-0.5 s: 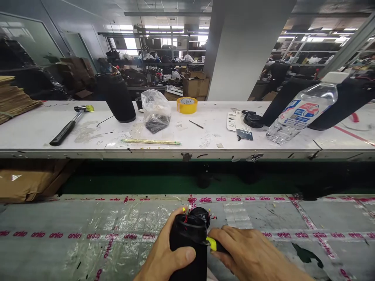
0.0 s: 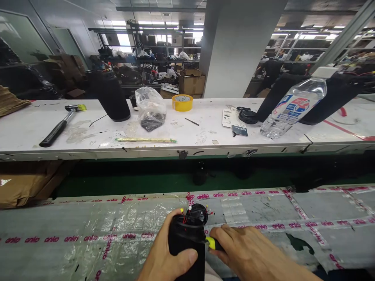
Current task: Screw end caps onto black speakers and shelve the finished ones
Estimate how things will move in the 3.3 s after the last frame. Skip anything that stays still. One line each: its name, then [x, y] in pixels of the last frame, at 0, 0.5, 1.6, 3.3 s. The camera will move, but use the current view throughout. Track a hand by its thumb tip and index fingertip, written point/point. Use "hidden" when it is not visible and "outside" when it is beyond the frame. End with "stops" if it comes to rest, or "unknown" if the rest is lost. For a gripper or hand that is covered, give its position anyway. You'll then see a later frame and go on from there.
black cylindrical speaker: [187, 250] [186, 249] [183, 240] [183, 246]
yellow and black utility knife: [214, 244] [209, 243] [204, 231] [202, 239]
left hand: [195, 250]/[186, 210] [195, 246]/[179, 211] [171, 234]/[175, 205] [189, 246]/[178, 212]
right hand: [216, 246]/[213, 243] [213, 243]/[210, 244] [203, 244]/[193, 224] [206, 242]/[206, 240]

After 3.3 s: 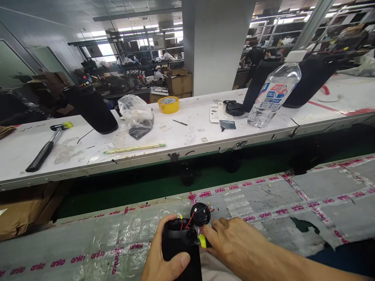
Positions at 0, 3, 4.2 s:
left hand: [187, 252]/[177, 217] [184, 254]/[185, 218] [191, 254]/[176, 220]
right hand: [209, 243]/[208, 241] [212, 244]/[205, 240] [226, 249]/[211, 247]

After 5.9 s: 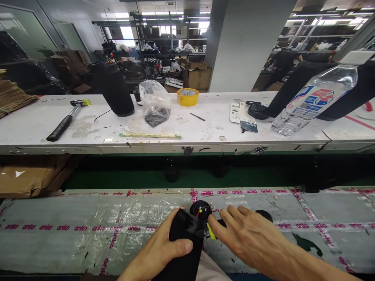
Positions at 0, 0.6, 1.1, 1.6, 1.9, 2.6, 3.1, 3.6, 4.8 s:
black cylindrical speaker: [182, 247] [183, 250] [183, 251] [185, 251] [185, 252] [189, 252] [190, 249] [190, 245] [184, 233]
yellow and black utility knife: [213, 232] [215, 233] [215, 233] [219, 233] [218, 234] [220, 237] [218, 235] [213, 230] [214, 224]
left hand: [190, 246]/[190, 213] [192, 244]/[195, 220] [192, 248]/[196, 218] [195, 249]/[198, 214] [196, 252]/[197, 213] [197, 253]/[197, 217] [198, 252]/[197, 216] [195, 243]/[198, 214] [184, 214]/[179, 199]
right hand: [225, 226]/[214, 221] [230, 225]/[215, 221] [228, 225]/[214, 221] [226, 222]/[220, 224] [230, 225]/[215, 220] [230, 227]/[216, 221] [230, 228]/[218, 222] [226, 224]/[216, 221] [202, 234]/[203, 220]

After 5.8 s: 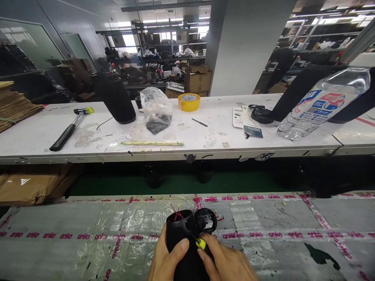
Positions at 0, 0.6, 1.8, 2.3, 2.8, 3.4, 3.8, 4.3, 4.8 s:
black cylindrical speaker: [185, 250] [182, 252] hidden [174, 258] [172, 259] [172, 259] [171, 260] [170, 260] [169, 256]
yellow and black utility knife: [203, 246] [201, 250] [206, 242] [194, 252] [189, 253] [189, 255] [185, 258] [188, 252] [190, 251]
left hand: [186, 236]/[184, 217] [189, 238]/[177, 222] unknown
right hand: [204, 250]/[198, 243] [203, 253]/[198, 245] [201, 245]/[196, 238] [195, 256]/[186, 243] [189, 255]/[182, 248] [192, 255]/[184, 248] [189, 258]/[185, 254] [185, 257]/[181, 251] unknown

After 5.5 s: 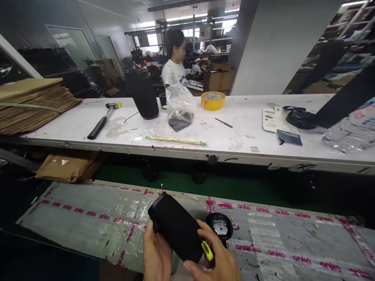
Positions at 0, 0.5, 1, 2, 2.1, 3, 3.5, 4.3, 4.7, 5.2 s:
black cylindrical speaker: [177, 228] [166, 239] [155, 231] [198, 263] [186, 261] [178, 256] [177, 260] [179, 259] stops
yellow and black utility knife: [207, 251] [203, 245] [199, 240] [220, 234] [220, 234] [216, 239] [203, 255] [206, 256] [205, 263] [206, 263]
left hand: [149, 217]/[165, 206] [141, 221]/[159, 210] [133, 219]/[146, 204] [196, 265]/[197, 238] [191, 241]/[192, 228] [189, 241]/[190, 224] [189, 248]/[184, 220] [189, 249]/[179, 219] [192, 251]/[179, 220] [192, 254]/[181, 221]

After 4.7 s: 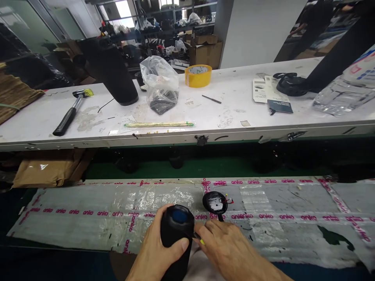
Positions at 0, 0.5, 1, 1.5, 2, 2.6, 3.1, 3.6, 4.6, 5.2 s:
yellow and black utility knife: [202, 241] [203, 241] [200, 239] [201, 237] [203, 240] [202, 241] [204, 238] [199, 233] [199, 236] [209, 213]
left hand: [187, 234]/[174, 207] [188, 237]/[176, 207] [185, 237]/[174, 207] [187, 236]/[176, 208] [187, 237]/[176, 208] [190, 237]/[177, 210] [191, 237]/[180, 210] [184, 229]/[177, 206] [186, 233]/[176, 209] [170, 216]/[172, 207]
right hand: [205, 236]/[197, 233] [201, 237]/[197, 236] [211, 237]/[201, 237] [217, 237]/[206, 238] [218, 238]/[207, 240] [220, 239]/[208, 241] [215, 236]/[207, 239] [196, 232]/[200, 233] [214, 236]/[206, 241] [199, 212]/[197, 213]

